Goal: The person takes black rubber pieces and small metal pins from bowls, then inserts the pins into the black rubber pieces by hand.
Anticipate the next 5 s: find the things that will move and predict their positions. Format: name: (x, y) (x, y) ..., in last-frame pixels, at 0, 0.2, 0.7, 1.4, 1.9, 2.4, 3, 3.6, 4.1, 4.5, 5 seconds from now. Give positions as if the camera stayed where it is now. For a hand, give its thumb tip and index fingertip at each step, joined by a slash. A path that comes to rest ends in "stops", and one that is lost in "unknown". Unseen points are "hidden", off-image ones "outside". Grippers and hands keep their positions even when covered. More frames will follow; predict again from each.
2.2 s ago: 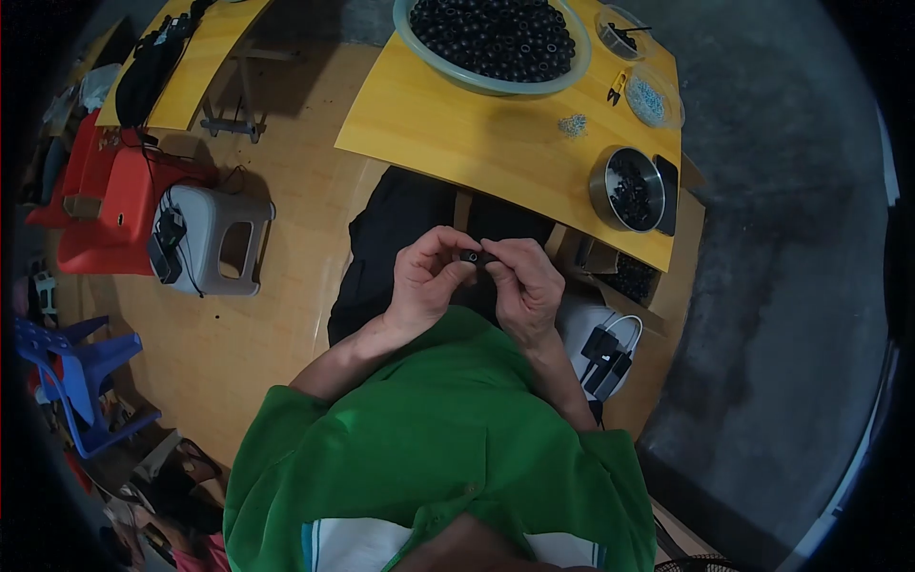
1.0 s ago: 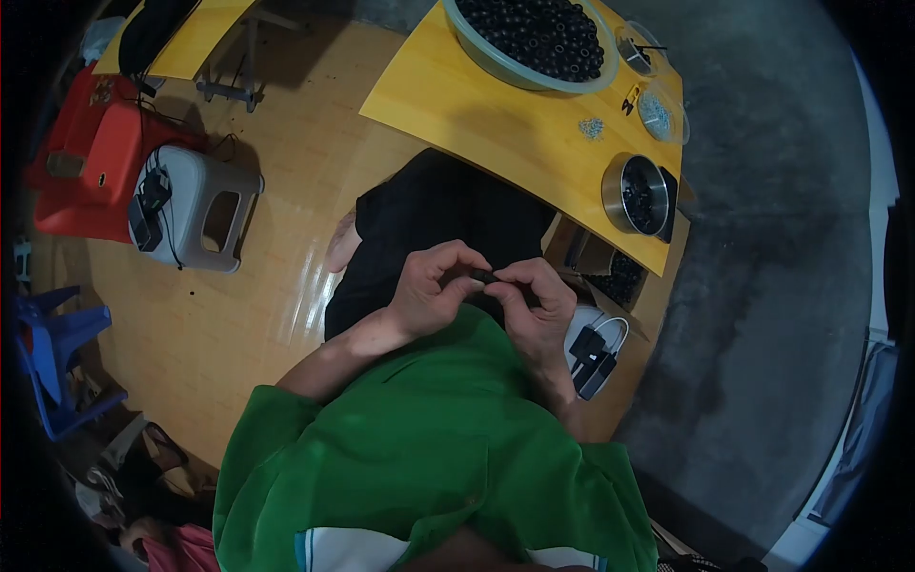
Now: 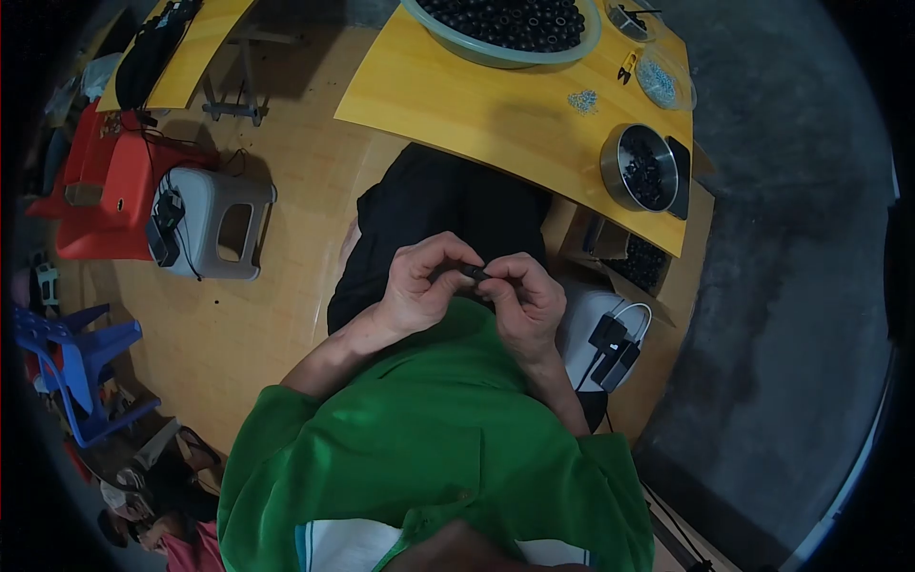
black rounded hollow piece: (470, 272) (475, 276) (478, 290) (489, 290) (485, 301) (492, 313) (495, 323) stops
left hand: (469, 270)/(475, 262) (463, 274)/(477, 266) (465, 283)/(479, 278) (483, 292)/(490, 286) (484, 297)/(483, 292) (490, 317)/(490, 313) (505, 336)/(498, 318) (488, 323)/(494, 314) stops
right hand: (481, 276)/(490, 275) (488, 280)/(495, 279) (486, 293)/(495, 289) (500, 289)/(502, 293) (493, 302)/(501, 307) (496, 309)/(505, 315) (514, 322)/(484, 323) (512, 314)/(477, 319) (513, 321)/(482, 324) (505, 324)/(503, 328) (502, 330)/(506, 331)

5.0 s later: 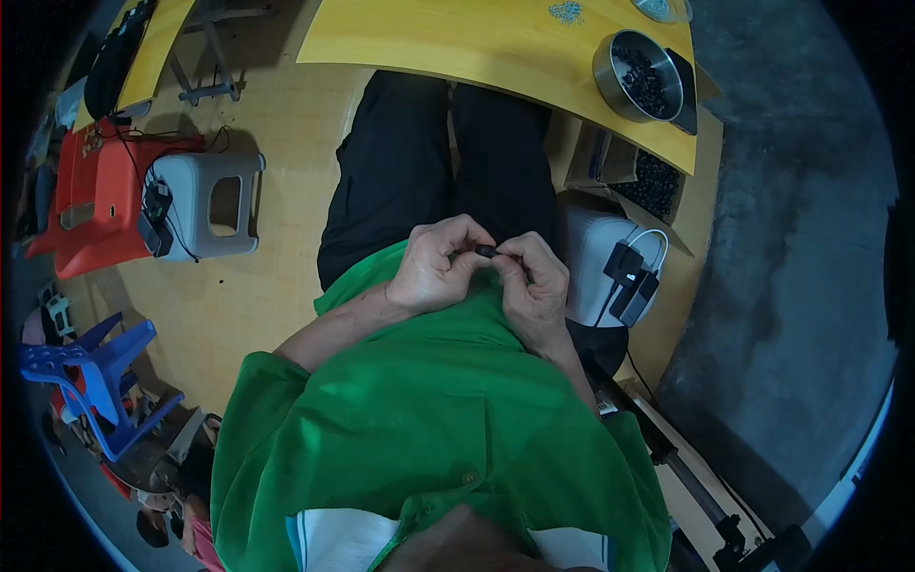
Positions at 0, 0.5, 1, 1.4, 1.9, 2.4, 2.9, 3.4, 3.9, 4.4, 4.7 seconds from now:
black rounded hollow piece: (485, 250) (491, 268) (494, 273) (488, 259) (490, 218) (508, 249) (501, 227) (498, 244) (501, 250) (499, 266) (498, 253)
left hand: (482, 255)/(484, 246) (489, 271)/(487, 264) (496, 273)/(497, 272) (491, 271)/(494, 260) (505, 225)/(511, 206) (534, 264)/(544, 225) (506, 232)/(507, 219) (500, 252)/(498, 239) (502, 252)/(497, 240) (502, 268)/(501, 259) (503, 254)/(500, 248)
right hand: (497, 255)/(502, 257) (502, 273)/(508, 276) (507, 269)/(500, 272) (508, 259)/(471, 258) (509, 213)/(475, 211) (515, 256)/(489, 231) (533, 217)/(486, 214) (515, 242)/(514, 240) (512, 255)/(514, 251) (509, 268)/(510, 268) (511, 258)/(509, 255)

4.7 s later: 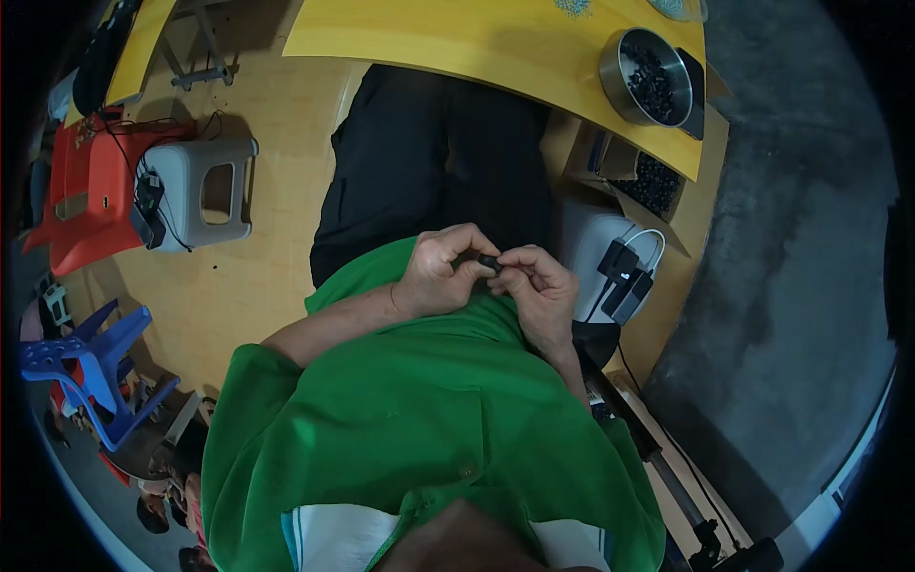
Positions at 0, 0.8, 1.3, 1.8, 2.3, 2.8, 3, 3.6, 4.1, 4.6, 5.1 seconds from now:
black rounded hollow piece: (488, 262) (494, 221) (511, 156) (516, 141) (675, 199) hidden hidden hidden hidden hidden hidden
black rounded hollow piece: hidden hidden hidden hidden hidden hidden hidden hidden hidden outside (459, 22)
left hand: (493, 263)/(490, 257) (499, 231)/(502, 217) (544, 163)/(540, 145) (547, 139)/(544, 130) (510, 152)/(516, 139) outside outside outside outside outside (446, 12)/(469, 16)
right hand: (501, 268)/(499, 265) (507, 218)/(481, 220) (509, 164)/(507, 151) (519, 148)/(511, 141) (683, 205)/(673, 190) (700, 198)/(702, 193) (628, 169)/(636, 158) (566, 24)/(580, 3) (564, 13)/outside stops

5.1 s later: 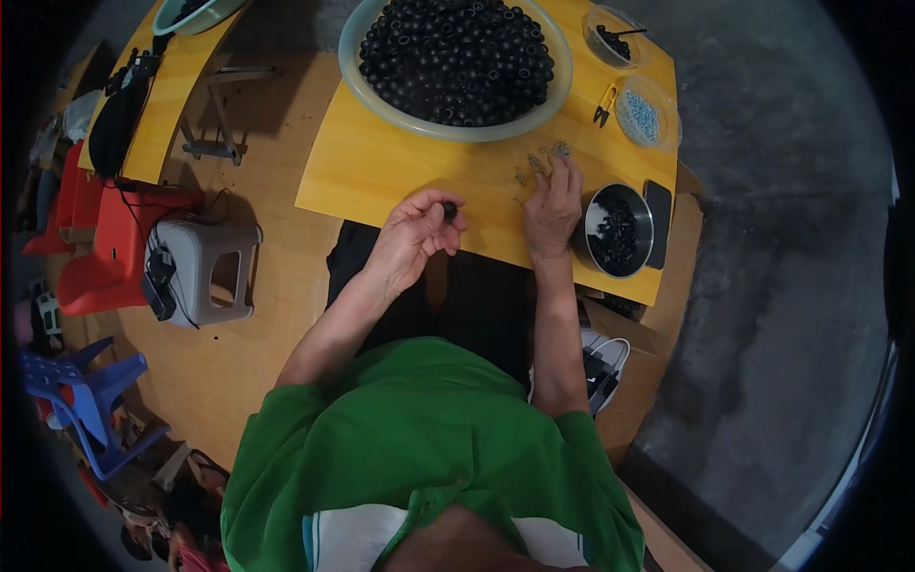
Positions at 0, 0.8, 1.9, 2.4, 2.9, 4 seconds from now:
black rounded hollow piece: (449, 210) (448, 223) (477, 263) (468, 258) (458, 253) (456, 274)
small metal pin: hidden (523, 202) (481, 265) (469, 256) (458, 252) (456, 273)
left hand: (438, 202)/(458, 201) (436, 216)/(456, 215) (476, 264)/(487, 258) (459, 251)/(475, 259) (444, 248)/(465, 252) (446, 277)/(465, 268)
right hand: (547, 177)/(550, 169) (523, 209)/(526, 205) (490, 269)/(492, 267) (610, 226)/(614, 215) (598, 218)/(600, 212) (494, 287)/(505, 272)

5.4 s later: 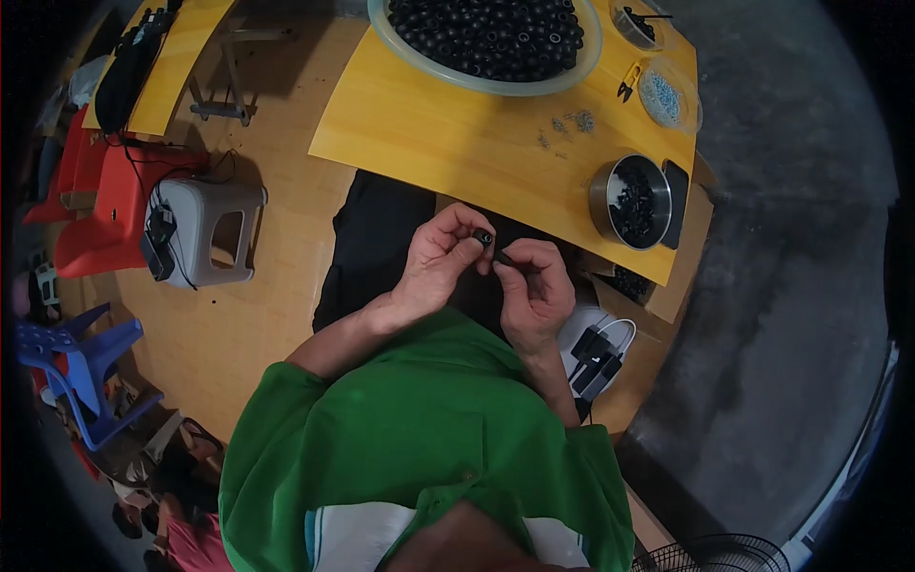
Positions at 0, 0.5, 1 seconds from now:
black rounded hollow piece: (483, 237) (488, 249) (490, 258)
left hand: (483, 243)/(487, 234) (486, 251)/(492, 243) (483, 260)/(491, 252)

